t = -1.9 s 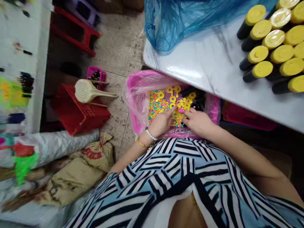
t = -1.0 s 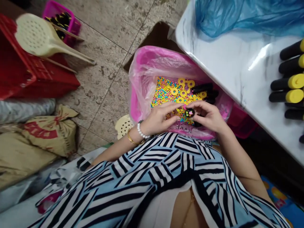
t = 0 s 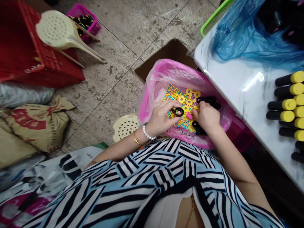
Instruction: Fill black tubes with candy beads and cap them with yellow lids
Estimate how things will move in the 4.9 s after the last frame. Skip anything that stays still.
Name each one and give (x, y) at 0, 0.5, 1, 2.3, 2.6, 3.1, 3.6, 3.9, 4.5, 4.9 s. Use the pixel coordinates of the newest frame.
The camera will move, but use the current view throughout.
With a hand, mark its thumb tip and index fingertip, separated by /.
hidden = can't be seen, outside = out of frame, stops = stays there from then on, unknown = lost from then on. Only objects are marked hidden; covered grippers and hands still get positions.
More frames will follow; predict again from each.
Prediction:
black tube: (178, 112) (208, 93) (238, 75) (238, 76) (236, 76) (235, 77) (244, 77) (242, 78) (244, 78) (243, 76)
yellow flip lid: hidden hidden hidden (266, 75) (249, 75) (248, 75) (251, 77) (249, 77) (250, 77) (251, 68)
left hand: (182, 117)/(182, 109) (209, 103)/(212, 91) (239, 85)/(245, 70) (238, 86)/(243, 75) (240, 85)/(244, 76) (240, 83)/(244, 77) (273, 61)/(245, 83) (267, 64)/(246, 84) (254, 73)/(249, 85) (247, 85)/(247, 76)
right hand: (195, 110)/(199, 107) (190, 118)/(190, 119) (185, 119)/(185, 118) (268, 84)/(266, 80) (245, 84)/(252, 77) (246, 79)/(250, 70) (246, 79)/(251, 67) (245, 79)/(248, 69) (246, 80)/(248, 70) (255, 76)/(257, 65)

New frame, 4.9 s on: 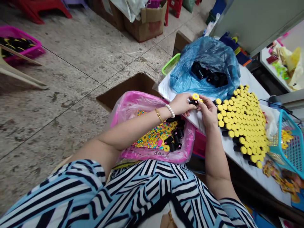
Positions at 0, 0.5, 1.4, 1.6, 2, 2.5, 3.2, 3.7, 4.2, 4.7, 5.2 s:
black tube: (193, 102) (186, 101) (186, 102) (187, 102) (187, 103) (186, 104) (186, 104) (186, 104) (188, 106) stops
yellow flip lid: (196, 98) (194, 100) (197, 103) (194, 109) (195, 110) (190, 102) (193, 102) (191, 104) (193, 104) (191, 107) (191, 107)
left hand: (196, 107)/(195, 102) (189, 106)/(187, 100) (189, 108)/(189, 101) (189, 107)/(189, 101) (189, 108)/(188, 102) (189, 107)/(191, 102) (196, 94)/(193, 104) (190, 109)/(195, 105) (189, 109)/(194, 104) (192, 106)/(196, 109) (193, 103)/(191, 112)
right hand: (199, 102)/(198, 96) (200, 98)/(197, 99) (197, 103)/(197, 98) (194, 107)/(196, 100) (194, 111)/(195, 106) (189, 107)/(189, 97) (190, 102)/(189, 96) (189, 107)/(190, 101) (191, 109)/(191, 99) (189, 111)/(190, 100) (190, 115)/(192, 101)

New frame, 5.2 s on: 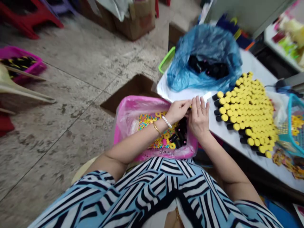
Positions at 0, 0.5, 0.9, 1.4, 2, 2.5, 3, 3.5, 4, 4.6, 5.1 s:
yellow flip lid: (192, 104) (192, 104) (192, 110) (185, 119) (202, 105) (192, 105) (192, 108) (192, 105) stops
left hand: (194, 100)/(192, 108) (194, 109)/(195, 102) (192, 109)/(195, 102) (192, 106)/(196, 102) (194, 110)/(194, 104) (194, 112)/(192, 105) (195, 101)/(195, 105) (194, 103)/(197, 104) (194, 100)/(197, 105) (193, 110)/(195, 102) (194, 110)/(195, 102)
right hand: (192, 112)/(192, 97) (201, 106)/(200, 102) (197, 108)/(192, 102) (187, 119)/(182, 115) (202, 107)/(202, 103) (193, 102)/(194, 101) (192, 103)/(194, 102) (193, 104)/(193, 102) (191, 106)/(192, 103) (195, 104)/(196, 104) (199, 98)/(195, 102)

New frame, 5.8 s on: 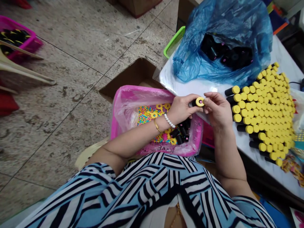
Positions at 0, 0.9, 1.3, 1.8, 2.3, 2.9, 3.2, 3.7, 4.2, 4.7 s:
left hand: (203, 109)/(202, 102) (202, 109)/(202, 101) (205, 104)/(207, 102) (205, 106)/(206, 96) (204, 105)/(206, 97) (205, 100)/(207, 101) (207, 108)/(208, 101) (202, 112)/(207, 101) (203, 111)/(203, 105) (205, 111)/(206, 101)
right hand: (202, 100)/(205, 96) (203, 100)/(206, 101) (203, 100)/(206, 101) (203, 100)/(207, 102) (199, 99)/(206, 99) (210, 100)/(206, 100) (210, 100)/(207, 98) (204, 101)/(206, 91) (225, 62)/(238, 38) (227, 77)/(220, 69)

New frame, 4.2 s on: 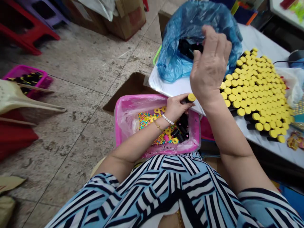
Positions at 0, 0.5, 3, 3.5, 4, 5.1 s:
pink plastic basket lined with a clear bag: (158, 127) (158, 127) hidden (167, 124) stops
black tube: (186, 100) (188, 99) (217, 93) stops
yellow flip lid: (191, 98) (192, 96) (220, 90) stops
black tube: hidden hidden (186, 122) (175, 126) (165, 130) (188, 89)
right hand: (196, 56)/(200, 34) (203, 68)/(198, 63) (185, 126)/(183, 115) (151, 132)/(150, 132) (165, 133)/(161, 127) (176, 127)/(174, 118)

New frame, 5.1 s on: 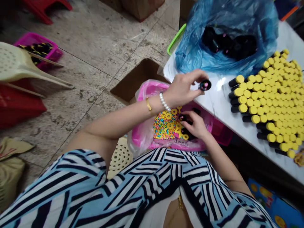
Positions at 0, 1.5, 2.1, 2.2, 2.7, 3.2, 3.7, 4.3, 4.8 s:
yellow flip lid: hidden (180, 116) (210, 86) (208, 85) (207, 85) (208, 82) (206, 86) stops
left hand: (202, 92)/(208, 82) (203, 92)/(206, 82) (205, 91)/(207, 84) (205, 91)/(208, 84) (206, 87)/(207, 84) (213, 76)/(207, 87) (209, 80)/(205, 88) (206, 88)/(209, 79) (205, 90)/(208, 81)
right hand: (182, 123)/(181, 114) (182, 118)/(180, 116) (210, 85)/(210, 77) (209, 85)/(208, 77) (207, 83)/(206, 79) (210, 77)/(214, 80) (208, 83)/(208, 82) (209, 82)/(211, 83) (214, 83)/(211, 81)

